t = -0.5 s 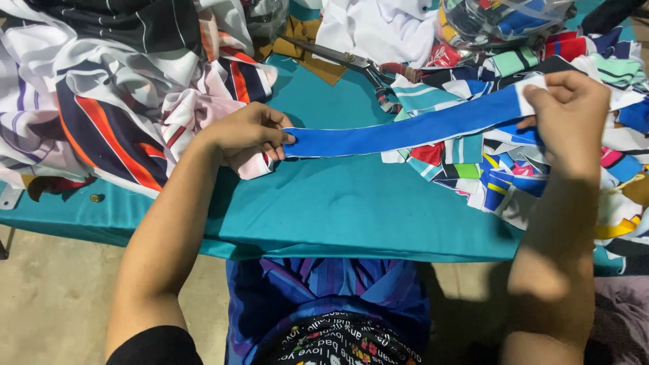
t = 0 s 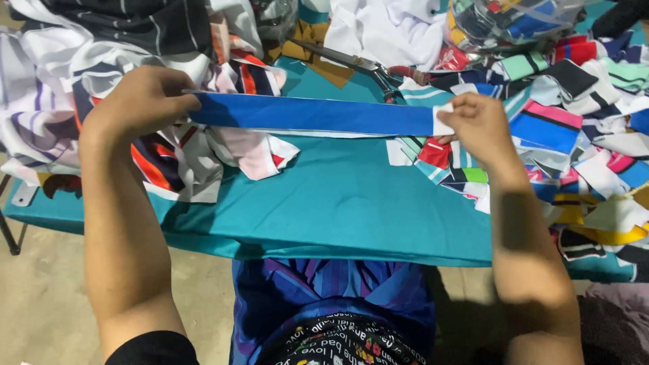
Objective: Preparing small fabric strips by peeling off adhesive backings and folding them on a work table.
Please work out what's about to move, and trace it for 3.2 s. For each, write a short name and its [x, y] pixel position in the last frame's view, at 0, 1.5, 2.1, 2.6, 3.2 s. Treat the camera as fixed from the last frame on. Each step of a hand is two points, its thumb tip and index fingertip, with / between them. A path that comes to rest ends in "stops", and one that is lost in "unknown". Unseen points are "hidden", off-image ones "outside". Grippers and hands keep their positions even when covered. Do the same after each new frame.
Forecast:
blue fabric strip with white ends: [316, 116] [374, 124] [360, 123] [388, 128] [354, 106]
left hand: [192, 103]/[191, 112] [412, 117]/[411, 123] [408, 137]/[410, 134] [355, 85]/[350, 80] [296, 87]/[301, 83]
right hand: [437, 114]/[440, 112] [430, 119]/[423, 116] [407, 135]/[415, 90] [382, 145]/[381, 133] [388, 122]/[387, 118]

